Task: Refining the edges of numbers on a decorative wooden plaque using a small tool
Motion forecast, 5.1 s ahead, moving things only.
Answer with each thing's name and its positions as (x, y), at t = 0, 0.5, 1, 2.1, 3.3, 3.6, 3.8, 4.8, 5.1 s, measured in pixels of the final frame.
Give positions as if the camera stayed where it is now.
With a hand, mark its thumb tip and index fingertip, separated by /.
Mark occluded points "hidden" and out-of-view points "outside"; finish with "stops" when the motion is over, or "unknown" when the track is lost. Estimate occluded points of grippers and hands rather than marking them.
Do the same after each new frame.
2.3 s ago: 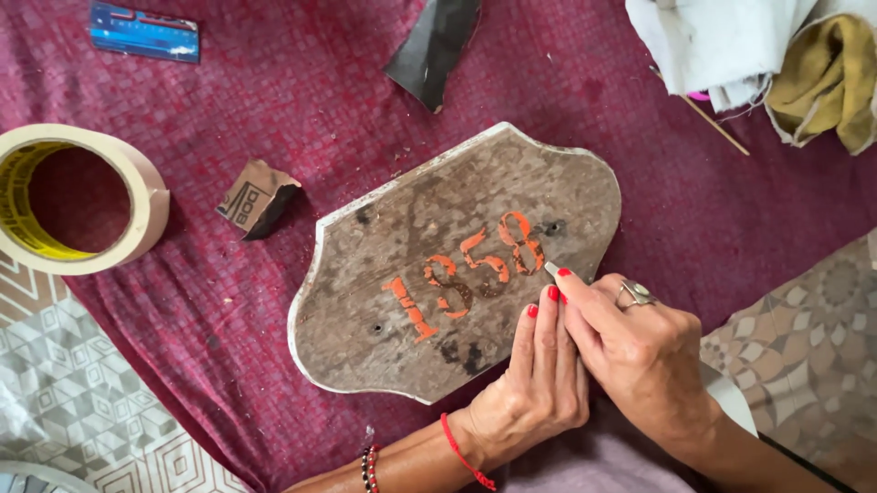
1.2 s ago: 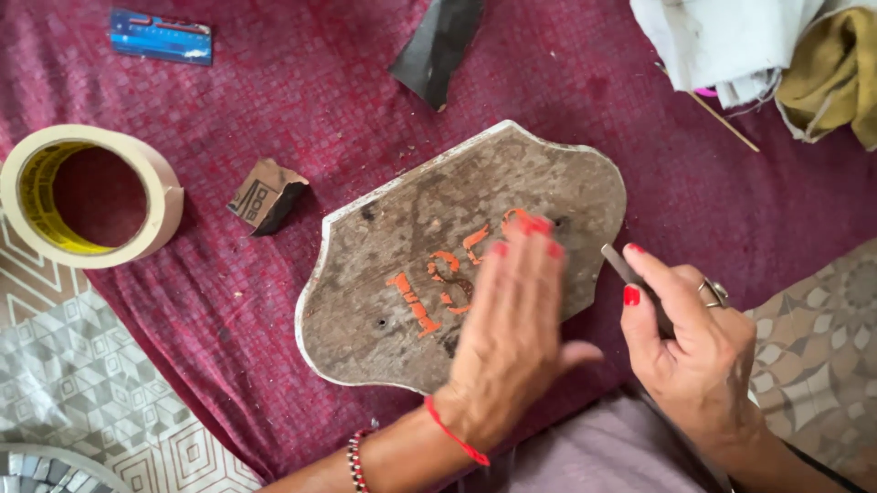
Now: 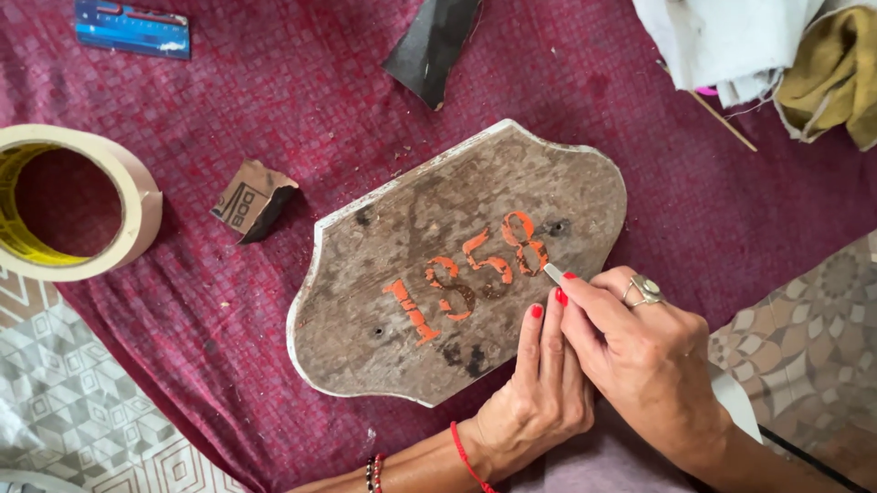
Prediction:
small craft knife with pale handle: (559, 278) (557, 279) (557, 278) (555, 278) (558, 274) (558, 272) (548, 258) (632, 287) (640, 290)
left hand: (579, 366)/(585, 309) (575, 367)/(584, 310) (577, 369)/(583, 311) (576, 365)/(585, 311) (585, 368)/(586, 309) (583, 369)/(586, 309) (580, 368)/(585, 317) (611, 357)/(589, 295) (584, 330)/(523, 231)
right hand: (568, 296)/(562, 283) (568, 298)/(562, 281) (567, 296)/(563, 282) (565, 300)/(561, 289) (572, 294)/(566, 277) (569, 290)/(564, 278) (562, 280)/(552, 264) (631, 286)/(630, 244) (651, 292)/(626, 249)

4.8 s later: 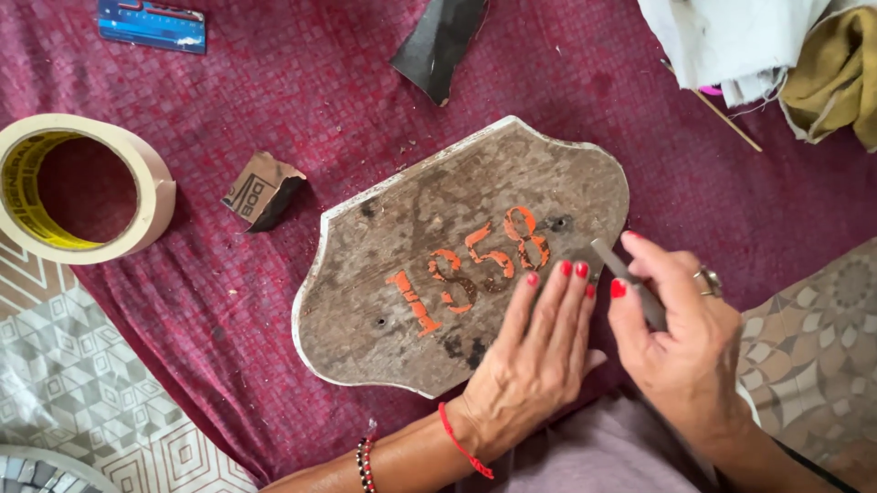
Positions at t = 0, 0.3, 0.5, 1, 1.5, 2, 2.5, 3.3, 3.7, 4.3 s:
small craft knife with pale handle: (632, 282) (639, 285) (657, 275) (645, 313) (632, 290) (660, 269) (571, 274) (558, 263) (556, 258) (565, 266)
left hand: (610, 351)/(589, 289) (584, 326)/(525, 226) (578, 341)/(590, 285) (583, 350)/(581, 293) (581, 351)/(580, 296) (604, 355)/(590, 299) (593, 351)/(582, 297) (580, 353)/(580, 295) (579, 353)/(579, 297) (590, 352)/(581, 295)
right hand: (631, 281)/(630, 239) (650, 287)/(626, 244) (641, 287)/(636, 224) (607, 299)/(591, 270) (586, 281)/(588, 257) (687, 327)/(646, 230) (583, 291)/(578, 269) (568, 277)/(566, 264) (567, 275)/(563, 259) (575, 279)/(571, 263)

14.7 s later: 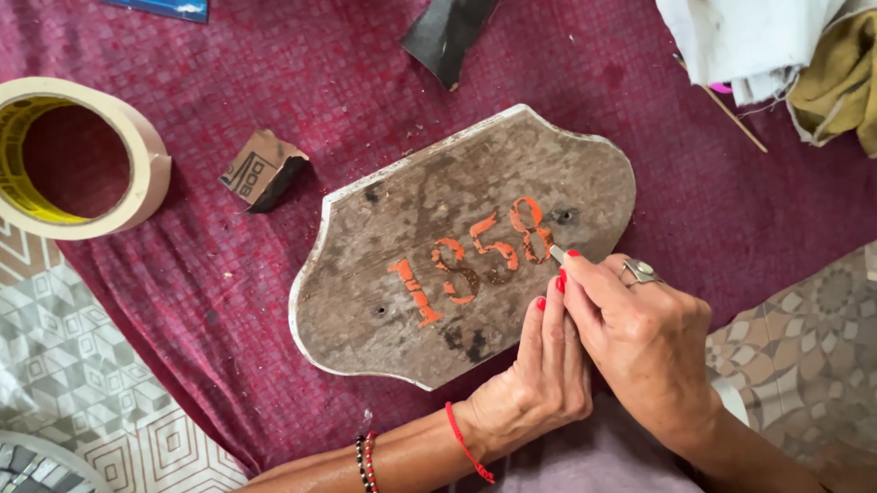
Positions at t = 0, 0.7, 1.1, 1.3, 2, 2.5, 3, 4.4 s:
small craft knife with pale handle: (559, 255) (560, 254) (558, 252) (559, 256) (562, 255) (565, 256) (666, 262) (549, 251)
left hand: (574, 351)/(580, 295) (575, 355)/(582, 297) (576, 352)/(580, 294) (577, 354)/(580, 295) (576, 351)/(582, 292) (580, 353)/(584, 293) (562, 270)/(487, 169) (573, 360)/(568, 302)
right hand: (573, 271)/(568, 264) (575, 271)/(568, 264) (574, 268)/(568, 261) (572, 271)/(567, 264) (580, 267)/(571, 260) (580, 268)/(573, 258) (649, 256)/(648, 233) (568, 268)/(559, 256)

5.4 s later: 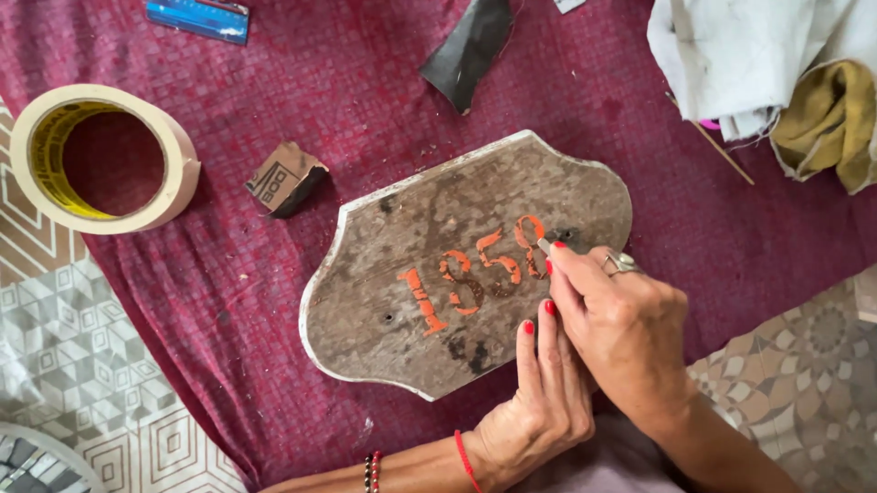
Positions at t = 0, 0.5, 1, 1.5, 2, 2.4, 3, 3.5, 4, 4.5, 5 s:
small craft knife with pale handle: (545, 248) (555, 258) (554, 259) (584, 265) (655, 252) (724, 240) (599, 148) (592, 175) (589, 179) (600, 173) (591, 180)
left hand: (578, 374)/(574, 320) (575, 376)/(569, 319) (573, 380)/(574, 322) (609, 379)/(574, 321) (563, 281)/(502, 158) (573, 376)/(574, 285) (566, 360)/(563, 308) stops
right hand: (561, 259)/(552, 254) (572, 266)/(561, 263) (571, 266)/(562, 268) (564, 257)/(554, 243) (655, 263)/(642, 243) (674, 269)/(691, 177) (573, 160)/(592, 123) (557, 185)/(592, 170) (553, 186)/(585, 175) (562, 179)/(596, 167) (559, 185)/(589, 176)

